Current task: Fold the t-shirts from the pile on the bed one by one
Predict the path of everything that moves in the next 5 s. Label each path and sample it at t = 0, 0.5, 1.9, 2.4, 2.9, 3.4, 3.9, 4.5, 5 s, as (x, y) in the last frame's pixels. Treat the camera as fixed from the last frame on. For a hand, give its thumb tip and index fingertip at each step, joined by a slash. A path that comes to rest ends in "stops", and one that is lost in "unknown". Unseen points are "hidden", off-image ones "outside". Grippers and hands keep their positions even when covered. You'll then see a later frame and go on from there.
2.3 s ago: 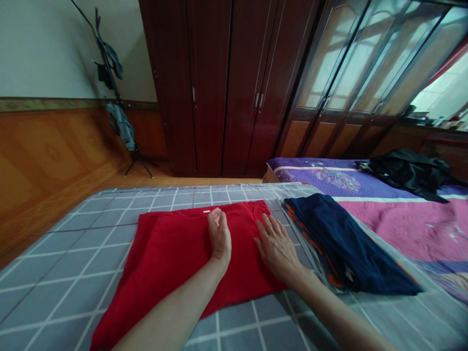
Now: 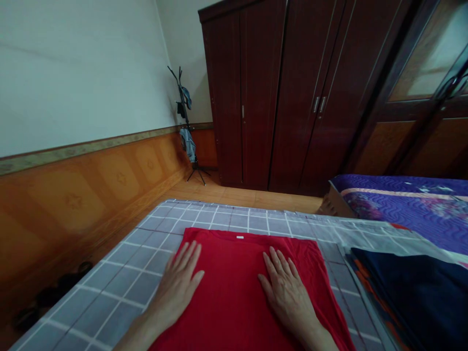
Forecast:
left hand: (201, 274)/(201, 250) (249, 297)/(249, 263) (199, 307)/(205, 271) outside/(241, 285) (233, 325)/(233, 280) (191, 310)/(195, 273) (201, 261)/(199, 241) outside/(240, 299) outside/(239, 307)
right hand: (261, 277)/(263, 255) (263, 279)/(263, 258) (265, 281)/(265, 261) (264, 277)/(265, 255) (243, 314)/(247, 280) (272, 344)/(274, 300) (271, 286)/(276, 260) outside/(248, 312) outside/(251, 316)

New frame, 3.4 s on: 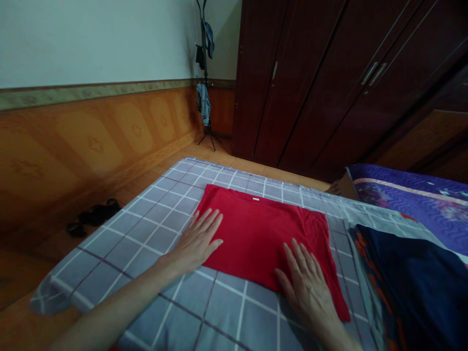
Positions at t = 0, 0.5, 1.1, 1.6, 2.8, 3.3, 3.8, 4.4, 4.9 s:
red t-shirt: (256, 237) (256, 237) (256, 237) (256, 237) (252, 240) (244, 239) (222, 230) (219, 231) (215, 231)
left hand: (220, 240)/(223, 218) (224, 211)/(221, 197) (252, 272)/(257, 241) (256, 291)/(256, 246) (196, 206)/(197, 197) (193, 204)/(194, 195) (194, 206)/(194, 194) (194, 207)/(195, 195) (193, 207)/(197, 200)
right hand: (279, 272)/(285, 248) (281, 238)/(288, 222) (258, 275)/(261, 251) (263, 279)/(264, 253) (310, 252)/(310, 257) (291, 232)/(285, 230) (213, 217)/(216, 202) (202, 214)/(205, 204) (219, 209)/(220, 204)

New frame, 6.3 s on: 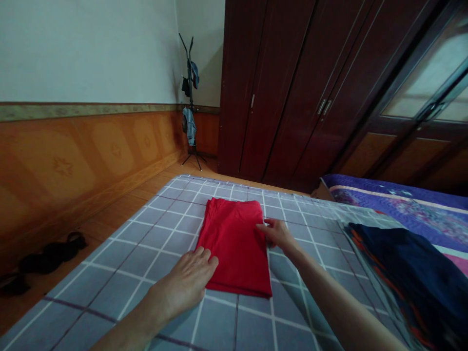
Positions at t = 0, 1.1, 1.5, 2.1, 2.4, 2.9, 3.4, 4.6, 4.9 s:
red t-shirt: (234, 244) (284, 263) (282, 260) (287, 259) (287, 260) (289, 258) (292, 261) (284, 269) (285, 271)
left hand: (199, 277)/(216, 267) (249, 218)/(244, 223) (246, 220)/(244, 223) (251, 221)/(248, 223) (241, 218)/(242, 219) (242, 217)/(244, 219) (252, 216)/(254, 210) (296, 241)/(307, 235) (296, 229)/(303, 234)
right hand: (258, 228)/(259, 225) (329, 278)/(324, 268) (307, 320)/(295, 303) (286, 310)/(278, 315) (294, 316)/(283, 323) (300, 297)/(294, 302) (293, 323)/(282, 319) (324, 295)/(322, 298) (330, 302)/(328, 310)

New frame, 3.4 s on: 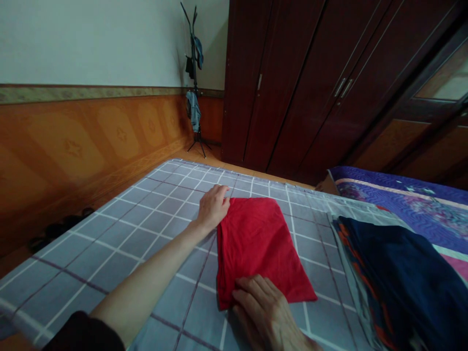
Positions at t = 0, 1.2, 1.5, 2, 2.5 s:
red t-shirt: (257, 247) (252, 254) stops
left hand: (229, 201)/(233, 195) (270, 229)/(284, 223) (275, 217)/(283, 223) (272, 206)/(270, 206) (304, 256)/(295, 250)
right hand: (241, 303)/(232, 298) (288, 282)/(285, 285) (292, 290)/(288, 297) (292, 291)/(291, 299) (290, 293)/(290, 299)

